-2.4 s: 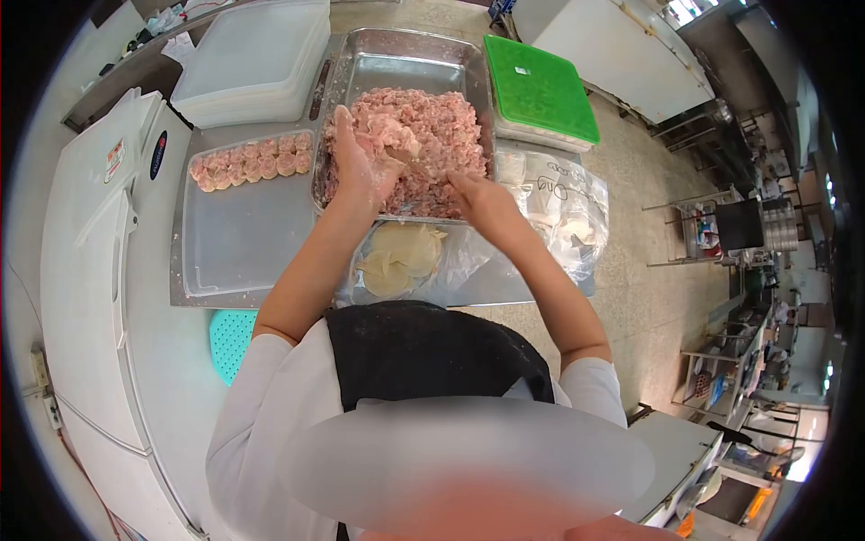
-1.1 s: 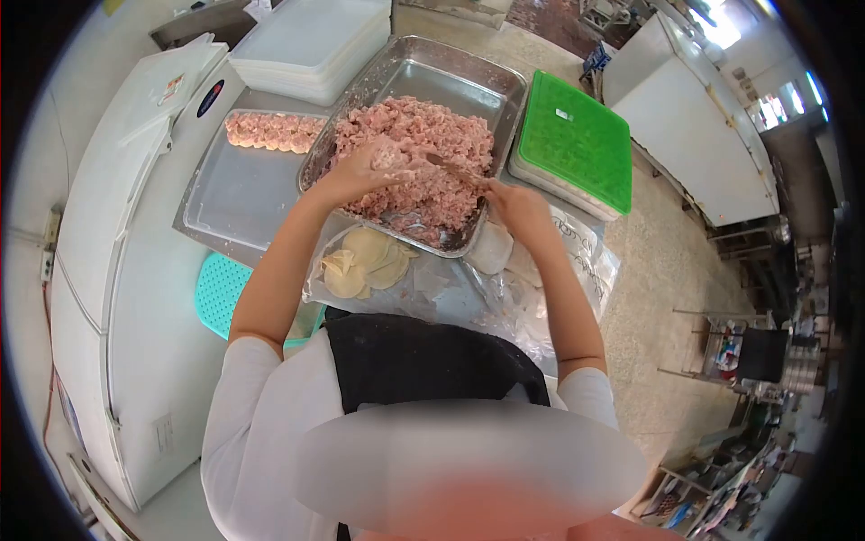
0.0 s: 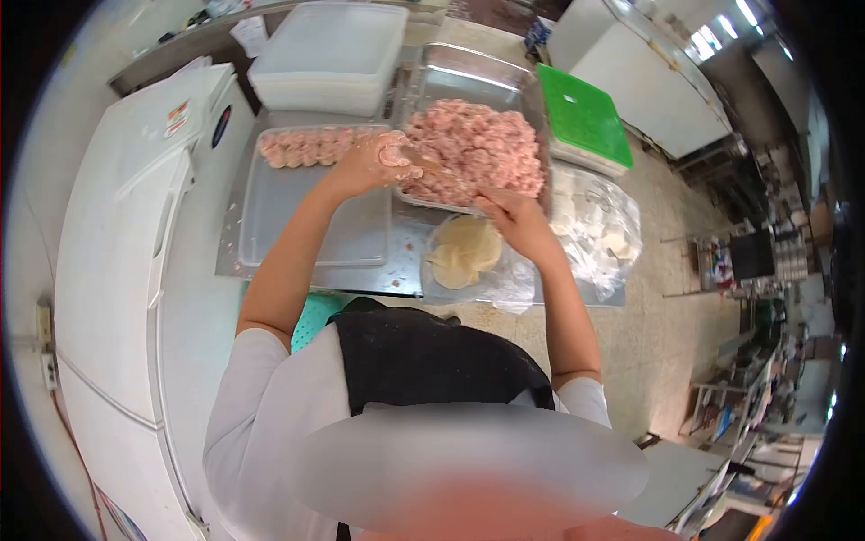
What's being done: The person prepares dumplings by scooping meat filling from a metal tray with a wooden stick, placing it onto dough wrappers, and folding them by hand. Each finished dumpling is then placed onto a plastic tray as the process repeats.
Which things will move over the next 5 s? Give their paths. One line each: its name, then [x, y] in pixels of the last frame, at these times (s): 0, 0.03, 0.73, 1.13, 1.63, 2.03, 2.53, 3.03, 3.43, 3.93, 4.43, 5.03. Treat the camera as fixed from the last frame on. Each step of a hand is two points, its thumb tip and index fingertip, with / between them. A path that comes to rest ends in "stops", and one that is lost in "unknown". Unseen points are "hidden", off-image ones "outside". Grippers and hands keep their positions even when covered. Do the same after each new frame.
flat wooden spatula stick: [441, 174] [445, 184] [471, 175] [473, 181] [529, 206] [536, 214] [524, 217] [530, 209] [529, 202] [550, 174] [531, 169] [559, 163]
dumpling wrapper with meat filling: [393, 153] [381, 154] [265, 156] stops
dumpling wrapper with meat filling: hidden hidden hidden hidden hidden [488, 230] [457, 242] [410, 242] [445, 195] [501, 162] [513, 163] [528, 152]
left hand: [409, 175]/[402, 146] [396, 174]/[387, 148] [266, 158]/[260, 140] [256, 166]/[253, 151] [449, 242]/[457, 225] [474, 243]/[471, 236] [449, 237]/[449, 229] [397, 251]/[400, 242] [433, 186]/[440, 178] [486, 151]/[489, 144] [471, 136]/[509, 130] [531, 161]/[516, 111]
right hand: [484, 206]/[482, 189] [481, 205]/[481, 187] [483, 217]/[475, 206] [486, 217]/[478, 213] [554, 210]/[556, 215] [553, 214]/[554, 218] [543, 221]/[544, 221] [546, 207]/[549, 211] [541, 198]/[541, 209] [557, 176]/[550, 189] [562, 178]/[555, 171] [582, 174]/[571, 173]

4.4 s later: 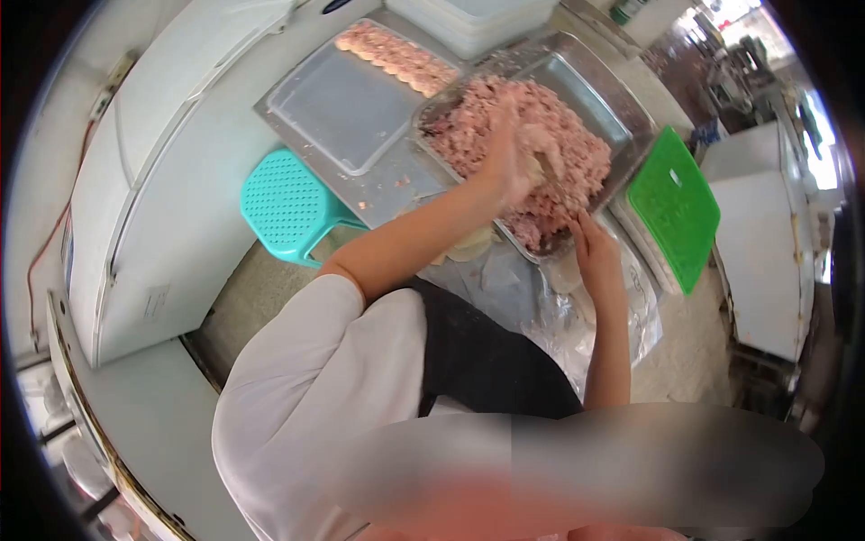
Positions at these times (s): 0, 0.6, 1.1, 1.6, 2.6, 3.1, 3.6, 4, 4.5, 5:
flat wooden spatula stick: [560, 189] [588, 199] [544, 175] [557, 193] [588, 202] [496, 154] [478, 161] [495, 269] [510, 237] [583, 237]
dumpling wrapper with meat filling: [531, 160] [538, 151] [513, 153] [538, 167] [511, 152] [463, 120] [370, 67] [419, 100] stops
left hand: [505, 106]/[555, 128] [551, 169]/[568, 106] [527, 175]/[529, 155] [528, 205]/[553, 159] [523, 182]/[534, 133] [455, 151]/[485, 112] [365, 90]/[382, 67] [414, 111]/[422, 82] [390, 220]/[404, 211] [456, 231]/[468, 214]
right hand: [586, 223]/[586, 213] [604, 230]/[597, 222] [570, 219]/[572, 203] [593, 240]/[592, 225] [609, 254]/[609, 241] [529, 213]/[543, 194] [465, 208]/[478, 194] [461, 307]/[467, 293] [504, 275]/[486, 277] [598, 254]/[604, 265]

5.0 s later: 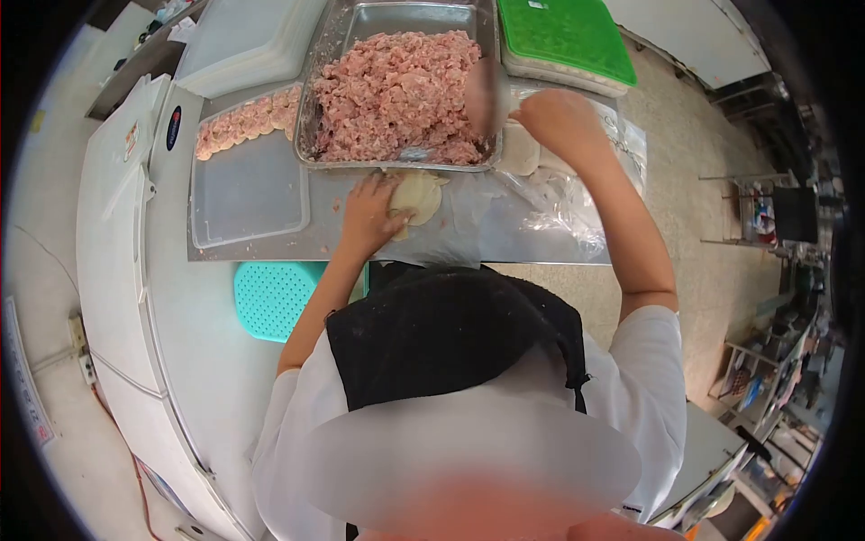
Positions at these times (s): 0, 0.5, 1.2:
flat wooden spatula stick: [500, 115] [462, 139] [440, 150]
left hand: [403, 203]/[400, 183] [413, 230]/[419, 197] [390, 218]/[384, 191]
right hand: [524, 116]/[538, 121] [480, 139]/[484, 141] [477, 154]/[483, 157]

